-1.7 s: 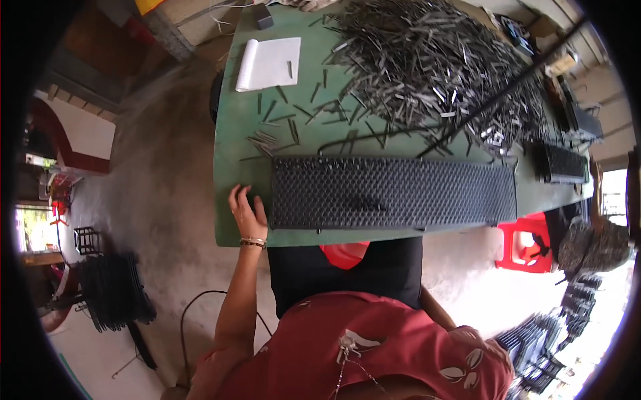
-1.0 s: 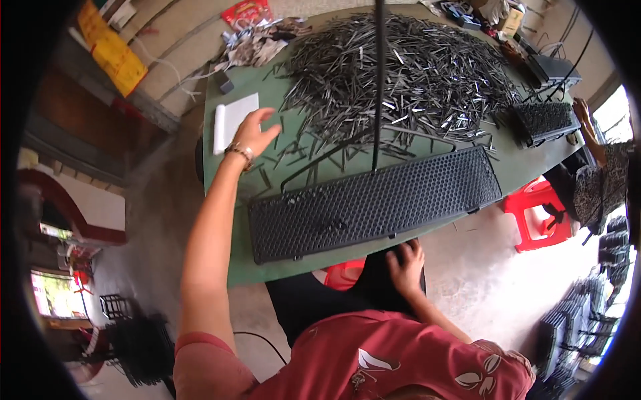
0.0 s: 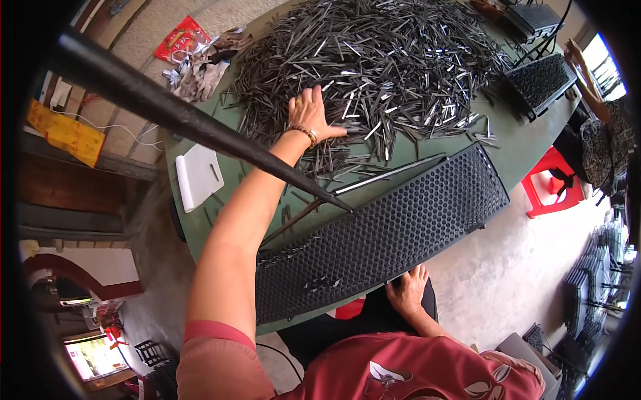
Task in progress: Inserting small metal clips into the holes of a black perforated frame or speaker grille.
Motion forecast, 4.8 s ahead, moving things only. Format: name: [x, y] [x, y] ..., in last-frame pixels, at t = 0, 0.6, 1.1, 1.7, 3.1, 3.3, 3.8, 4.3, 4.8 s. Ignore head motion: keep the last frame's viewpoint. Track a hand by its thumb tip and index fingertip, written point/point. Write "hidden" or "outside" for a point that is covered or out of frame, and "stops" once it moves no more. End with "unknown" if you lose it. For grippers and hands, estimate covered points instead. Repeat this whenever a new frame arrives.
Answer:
bundle of thin metal clips: hidden hidden hidden [297, 92] [279, 130] [282, 131] [253, 145] [229, 158] [253, 147]
left hand: [341, 130]/[317, 88] [342, 125]/[328, 95] [334, 119]/[331, 101] [300, 105]/[295, 101] [302, 163]/[289, 145] [299, 157]/[290, 146] [265, 144]/[263, 145] [245, 149]/[237, 150] [262, 144]/[248, 139]

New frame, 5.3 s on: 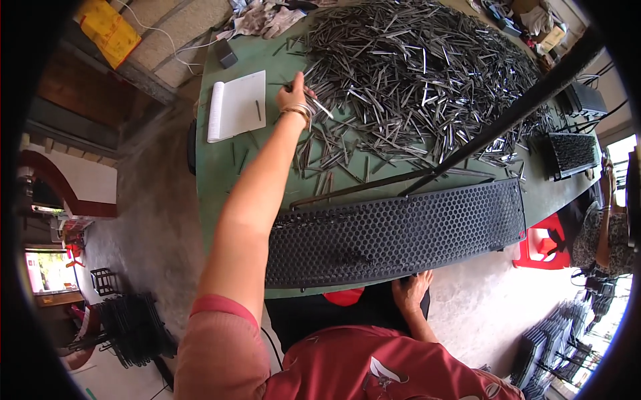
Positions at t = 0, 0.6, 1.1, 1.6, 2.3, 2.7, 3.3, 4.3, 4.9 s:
bundle of thin metal clips: [309, 100] [235, 151] [227, 168] [233, 221] [323, 326] [325, 316] [296, 313] [267, 313] [231, 259]
thin metal clip: hidden hidden hidden hidden [322, 302] [324, 261] [306, 262] hidden hidden
left hand: [300, 71]/[304, 84] [256, 147]/[247, 144] [231, 153]/[221, 152] [212, 194]/[218, 197] [340, 317]/[344, 308] [334, 299]/[342, 289] [279, 288]/[301, 285] [259, 295]/[259, 284] [238, 249]/[225, 244]
right hand: [395, 274]/[409, 260] [397, 270]/[410, 259] [399, 269]/[411, 257] [370, 311]/[368, 304] [318, 287]/[316, 285] [331, 232]/[329, 222] [304, 240]/[299, 236] [257, 223]/[255, 214] [263, 232]/[256, 223]

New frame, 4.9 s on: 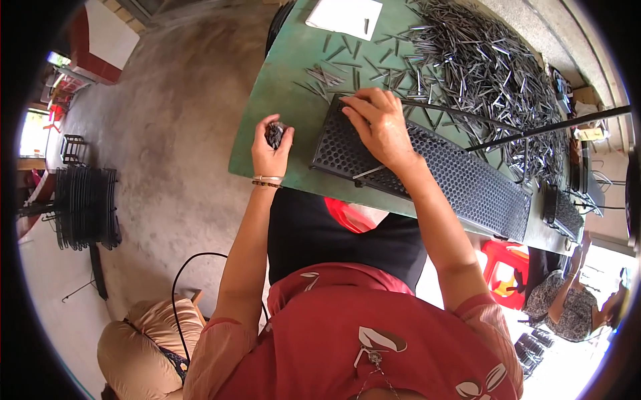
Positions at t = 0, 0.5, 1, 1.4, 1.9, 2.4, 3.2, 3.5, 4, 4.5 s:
bundle of thin metal clips: [273, 134] [271, 165] [342, 213] [323, 204] [308, 201] [267, 196] [339, 199] stops
left hand: [288, 127]/[275, 116] [266, 135]/[271, 137] [349, 210]/[356, 202] [328, 198]/[336, 186] [318, 202]/[324, 185] [275, 188]/[278, 178] [351, 194]/[354, 188] [351, 194]/[354, 187] [351, 188]/[354, 178] [353, 188]/[356, 184]
right hand: [351, 113]/[349, 101] [362, 190]/[358, 175] [362, 100]/[364, 89] [353, 110]/[353, 100] [314, 122]/[304, 112] [272, 135]/[269, 130] [370, 108]/[371, 96] [365, 117]/[363, 108] [351, 176]/[352, 173] [365, 150]/[366, 151]

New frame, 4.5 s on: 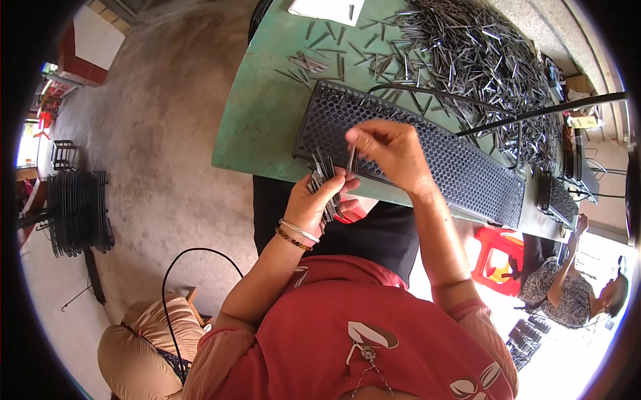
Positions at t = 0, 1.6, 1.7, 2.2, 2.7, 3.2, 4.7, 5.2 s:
bundle of thin metal clips: [324, 186] [335, 194] [334, 194] [335, 195] [335, 190] [326, 187] [335, 199] [339, 201]
few thin metal clips: hidden hidden hidden hidden hidden [355, 167] [363, 101] hidden
left hand: [339, 177]/[342, 172] [349, 189]/[353, 184] [349, 189]/[353, 184] [349, 190]/[354, 187] [348, 184]/[355, 182] [339, 177]/[349, 165] [349, 182]/[352, 183] [352, 184]/[357, 186]
right hand: [349, 136]/[352, 138] [354, 102]/[348, 89] [354, 102]/[347, 89] [363, 101]/[357, 88] [344, 165]/[345, 164] [358, 146]/[356, 151] [366, 104]/[367, 92] [370, 105]/[372, 96]

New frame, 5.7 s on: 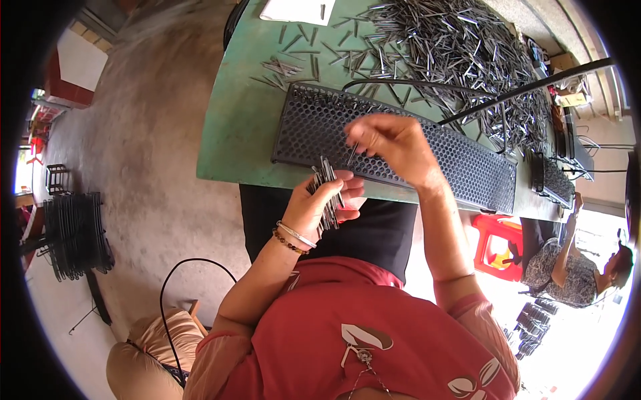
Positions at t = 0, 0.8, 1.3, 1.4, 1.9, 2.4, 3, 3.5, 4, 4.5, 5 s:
bundle of thin metal clips: [327, 194] [332, 201] [338, 199] [338, 199] [339, 208] [341, 210] [342, 212] [345, 212] [337, 203] [335, 202] [341, 210]
thin metal clip: hidden hidden hidden [357, 190] [370, 108] hidden hidden hidden hidden hidden hidden
thin metal clip: hidden hidden hidden hidden hidden hidden hidden hidden hidden [354, 190] [387, 107]
left hand: [341, 179]/[351, 177] [342, 189]/[353, 185] [350, 183]/[362, 182] [350, 184]/[362, 182] [350, 195]/[361, 192] [353, 199]/[364, 197] [354, 199]/[365, 197] [357, 200]/[368, 197] [352, 191]/[365, 187] [347, 186]/[359, 182] [355, 195]/[366, 192]
right hand: [357, 131]/[352, 129] [360, 109]/[362, 98] [348, 175]/[348, 173] [352, 172]/[351, 172] [377, 99]/[379, 89] [370, 101]/[373, 90] [365, 111]/[366, 100] [365, 109]/[366, 101] [355, 149]/[356, 142] [356, 172]/[355, 172] [395, 98]/[395, 93]

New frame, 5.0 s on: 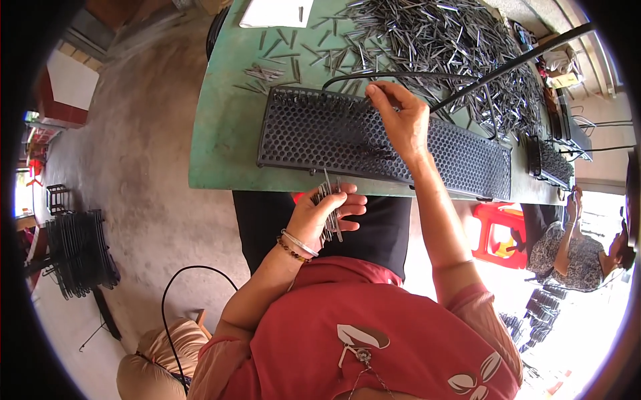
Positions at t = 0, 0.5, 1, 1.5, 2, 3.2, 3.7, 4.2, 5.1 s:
bundle of thin metal clips: [329, 209] [328, 211] [331, 212] [331, 210] [315, 212] [268, 188] [250, 187] [271, 194] [276, 195]
left hand: [340, 193]/[352, 189] [341, 196]/[353, 192] [344, 197]/[355, 194] [344, 197]/[356, 191] [327, 194]/[339, 186] [273, 160]/[281, 159] [245, 161]/[256, 161] [268, 169]/[279, 171] [278, 174]/[290, 166]
right hand: [372, 92]/[372, 87] [357, 103]/[360, 93] [356, 109]/[357, 100] [360, 108]/[358, 95] [323, 137]/[317, 139] [274, 150]/[271, 140] [282, 96]/[280, 74] [275, 104]/[271, 94] [283, 98]/[280, 89]

